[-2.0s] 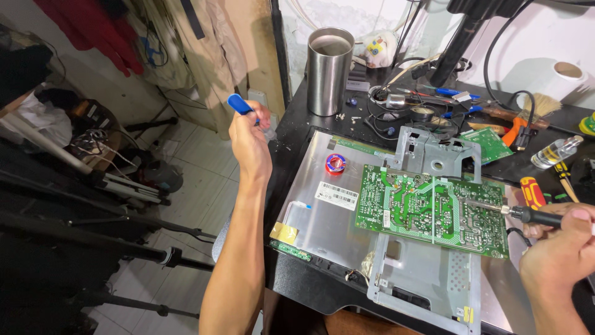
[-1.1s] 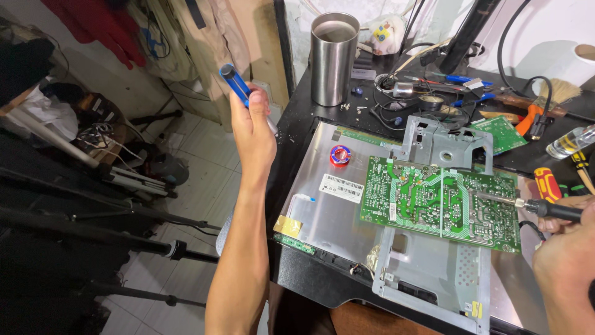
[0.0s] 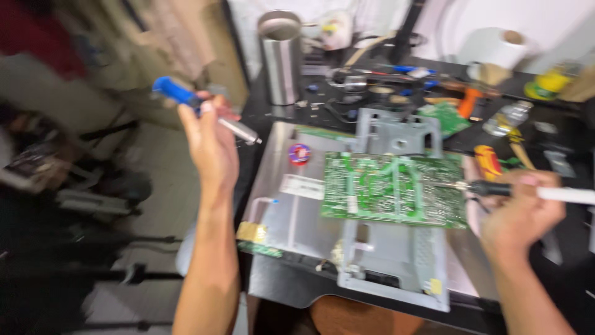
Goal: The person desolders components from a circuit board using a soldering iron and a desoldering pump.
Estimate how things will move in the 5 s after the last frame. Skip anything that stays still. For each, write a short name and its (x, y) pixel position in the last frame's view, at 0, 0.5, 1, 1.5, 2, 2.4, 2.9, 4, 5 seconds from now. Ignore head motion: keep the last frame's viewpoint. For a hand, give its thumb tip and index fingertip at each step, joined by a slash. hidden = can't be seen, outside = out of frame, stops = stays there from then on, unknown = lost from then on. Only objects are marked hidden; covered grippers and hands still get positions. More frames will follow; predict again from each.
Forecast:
blue and silver desoldering pump: (210, 112) (344, 119) (373, 149) (373, 152) (373, 152) (374, 153) (373, 155) stops
black and white soldering iron: (516, 191) (503, 194) (499, 194) (501, 196) (500, 196) (500, 195) (500, 198) (496, 193) (493, 190)
left hand: (206, 104)/(204, 94) (338, 119)/(339, 101) (378, 153)/(373, 139) (377, 155)/(373, 140) (378, 156)/(372, 140) (378, 158)/(374, 142) (379, 159)/(372, 144) (382, 164)/(377, 147) (377, 163)/(370, 147)
right hand: (528, 178)/(517, 189) (514, 179)/(503, 186) (511, 180)/(498, 187) (512, 181)/(496, 186) (511, 182)/(496, 187) (511, 181)/(498, 186) (510, 186)/(497, 191) (508, 178)/(494, 183) (505, 174)/(492, 181)

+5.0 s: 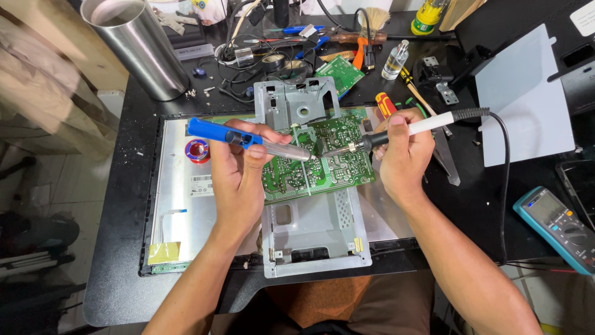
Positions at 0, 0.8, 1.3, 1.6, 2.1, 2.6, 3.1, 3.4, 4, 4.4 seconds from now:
blue and silver desoldering pump: (254, 141) (259, 143) (266, 146) (272, 148) (124, 118) (37, 134) (51, 129) (52, 132) (36, 132) (40, 128)
black and white soldering iron: (392, 135) (393, 135) (395, 134) (396, 135) (411, 129) (400, 127) (404, 125) stops
left hand: (258, 146)/(253, 128) (266, 147)/(260, 132) (280, 152)/(270, 136) (285, 154)/(275, 136) (94, 117)/(112, 91) outside/(44, 128) (42, 126)/(62, 123) (36, 126)/(62, 126) (15, 120)/(53, 118) (31, 125)/(69, 130)
right hand: (398, 116)/(390, 126) (398, 117)/(390, 127) (400, 117)/(393, 126) (401, 116)/(393, 126) (418, 110)/(409, 121) (418, 110)/(406, 128) (421, 113)/(413, 132) (420, 116)/(413, 136) (416, 115)/(410, 133) (414, 114)/(409, 129)

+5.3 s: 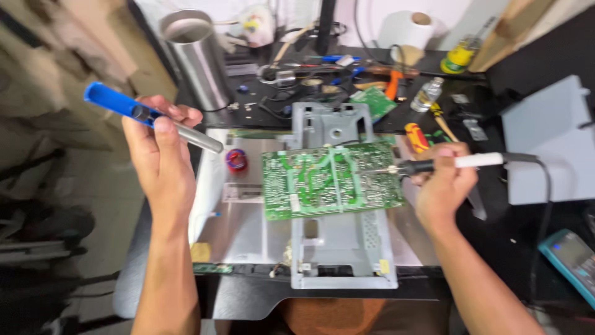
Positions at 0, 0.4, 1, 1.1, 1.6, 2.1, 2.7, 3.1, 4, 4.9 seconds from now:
blue and silver desoldering pump: (158, 119) (264, 137) (282, 147) (283, 147) (293, 153) (298, 156) (300, 158) (303, 159) (311, 167) (203, 117)
left hand: (165, 119)/(161, 104) (257, 138)/(261, 124) (285, 145)/(283, 139) (287, 148)/(285, 140) (298, 156)/(296, 147) (304, 159)/(301, 151) (308, 163)/(304, 154) (311, 166)/(306, 153) (321, 173)/(315, 158) (201, 118)/(203, 94)

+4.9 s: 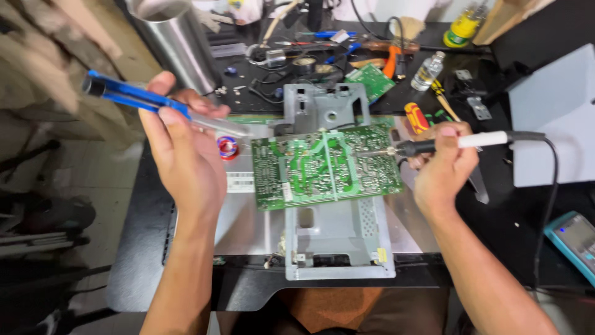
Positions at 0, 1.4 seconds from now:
blue and silver desoldering pump: (177, 110) (100, 117)
left hand: (173, 111)/(176, 84) (105, 112)/(103, 98)

